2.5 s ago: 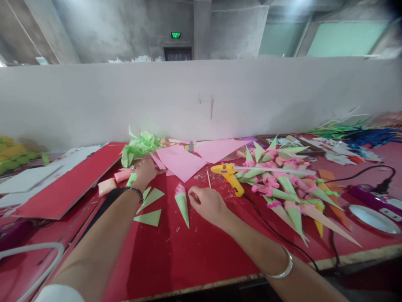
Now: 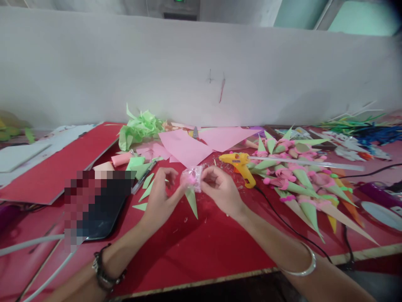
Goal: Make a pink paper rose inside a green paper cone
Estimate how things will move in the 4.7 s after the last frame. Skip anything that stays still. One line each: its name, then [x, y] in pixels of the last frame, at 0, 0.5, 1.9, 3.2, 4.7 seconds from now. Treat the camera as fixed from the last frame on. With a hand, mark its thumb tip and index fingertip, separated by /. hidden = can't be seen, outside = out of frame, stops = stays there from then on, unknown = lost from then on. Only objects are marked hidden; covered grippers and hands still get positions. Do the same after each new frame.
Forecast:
small clear plastic bag: [193, 177] [191, 184] [190, 184] [186, 193] hidden
bright pink clay piece: [189, 179] [190, 185] [193, 186] [200, 189] [200, 186]
left hand: [186, 184]/[180, 178] [192, 189]/[194, 189] [189, 186]/[189, 184] [187, 181]/[190, 192] [172, 116]/[165, 109]
right hand: [200, 183]/[202, 180] [196, 192]/[193, 183] [193, 185]/[198, 183] [195, 193]/[194, 189] [196, 186]/[185, 182]

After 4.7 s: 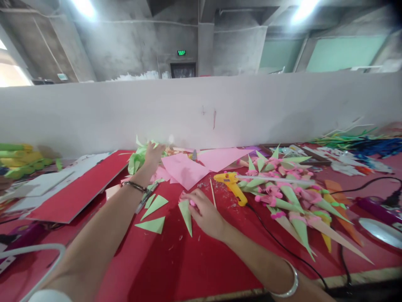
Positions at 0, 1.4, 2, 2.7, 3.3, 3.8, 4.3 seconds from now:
left hand: [171, 145]/[166, 140] [172, 196]/[175, 191] [171, 195]/[171, 204] stops
right hand: [189, 204]/[180, 200] [188, 201]/[188, 201] [189, 200]/[189, 206] [191, 197]/[191, 198] [194, 195]/[189, 194] [191, 198]/[189, 199] [192, 198]/[193, 204]

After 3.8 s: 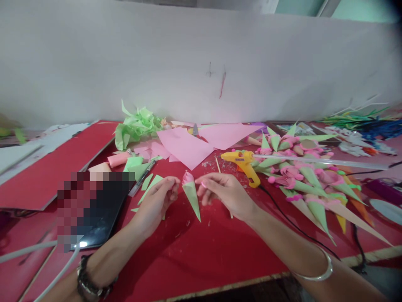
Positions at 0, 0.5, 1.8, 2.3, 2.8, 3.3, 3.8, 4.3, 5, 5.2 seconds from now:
bright pink clay piece: [203, 185] hidden [210, 182] [208, 183] [206, 184] [206, 183] [207, 183] [206, 179] [205, 173] [204, 173]
left hand: [176, 179]/[178, 186] [175, 179]/[178, 187] [176, 182]/[179, 178] [172, 178]/[177, 180] [175, 183]/[176, 181] [175, 187]/[175, 181] [185, 189]/[187, 185] [190, 203]/[189, 201] [192, 201]/[179, 209] [192, 199]/[177, 210]
right hand: [202, 181]/[198, 183] [203, 181]/[204, 188] [207, 175]/[203, 184] [203, 181]/[201, 184] [205, 177]/[199, 184] [203, 181]/[200, 185] [204, 184]/[196, 182] [200, 184]/[196, 184] [209, 174]/[202, 167] [210, 175]/[200, 168]

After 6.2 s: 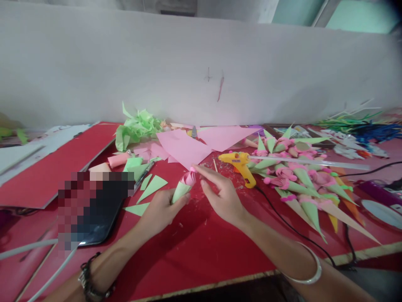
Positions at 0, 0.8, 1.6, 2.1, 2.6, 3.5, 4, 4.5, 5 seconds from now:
green paper cone with pink rose: [182, 190] [172, 186] [172, 185] [175, 185] [177, 186] [172, 184] [173, 184] [172, 185] [174, 187]
bright pink clay piece: [193, 169] [162, 160] [161, 159] [165, 160] [165, 160] [165, 159] [167, 159] [164, 159] [166, 161]
left hand: [188, 194]/[176, 208] [170, 177]/[181, 194] [173, 177]/[182, 194] [177, 179]/[192, 191] [181, 181]/[191, 194] [187, 188]/[180, 202] [188, 190]/[188, 199] [189, 190]/[188, 199] [191, 193]/[193, 201]
right hand: [204, 183]/[192, 165] [184, 201]/[181, 195] [201, 178]/[196, 180] [198, 185]/[199, 184] [200, 179]/[201, 179] [195, 190]/[183, 186] [193, 192]/[185, 190] [193, 192]/[188, 195] [203, 175]/[201, 176]

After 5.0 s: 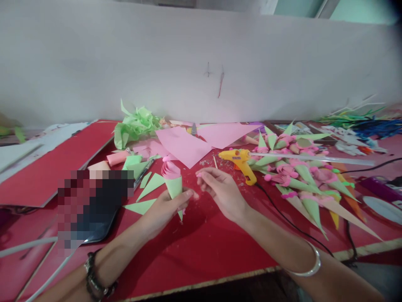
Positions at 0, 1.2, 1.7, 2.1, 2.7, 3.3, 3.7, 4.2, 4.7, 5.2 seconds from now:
green paper cone with pink rose: [174, 185] [176, 186] [179, 187] [186, 192] [187, 194] [188, 195] [188, 194] [175, 185] [181, 190] [183, 192]
bright pink clay piece: [166, 159] [169, 160] [172, 160] [183, 165] [183, 166] [185, 167] [184, 166] [165, 160] [177, 158] [185, 160]
left hand: [191, 190]/[193, 199] [193, 191]/[196, 201] [195, 190]/[198, 202] [203, 198]/[202, 210] [205, 201]/[205, 215] [206, 203]/[204, 215] [205, 201]/[204, 214] [190, 187]/[189, 199] [180, 178]/[192, 198] [183, 180]/[189, 205]
right hand: [203, 173]/[201, 174] [199, 178]/[195, 175] [199, 179]/[198, 176] [195, 184]/[191, 180] [193, 186]/[196, 178] [191, 187]/[191, 177] [195, 182]/[192, 175] [194, 190]/[189, 191] [201, 178]/[194, 174] [199, 179]/[198, 175]

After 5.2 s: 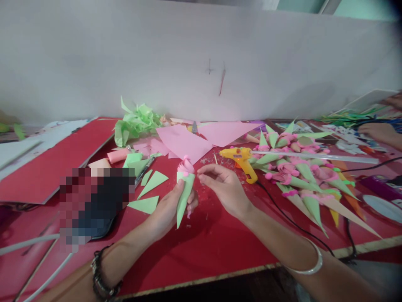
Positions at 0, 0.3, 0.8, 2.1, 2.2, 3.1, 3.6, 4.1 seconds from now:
green paper cone with pink rose: [185, 190] [186, 190] [188, 189] [192, 190] [194, 191] [190, 193] stops
left hand: [184, 178]/[190, 203] [189, 183]/[190, 201] [199, 189]/[194, 203] [202, 192]/[202, 209] [202, 193]/[204, 207] [203, 196]/[199, 202] [202, 192]/[195, 204] [201, 193]/[195, 205]
right hand: [200, 176]/[199, 173] [202, 175]/[199, 173] [203, 175]/[200, 172] [198, 181]/[197, 179] [198, 181]/[197, 180] [196, 182]/[195, 182] stops

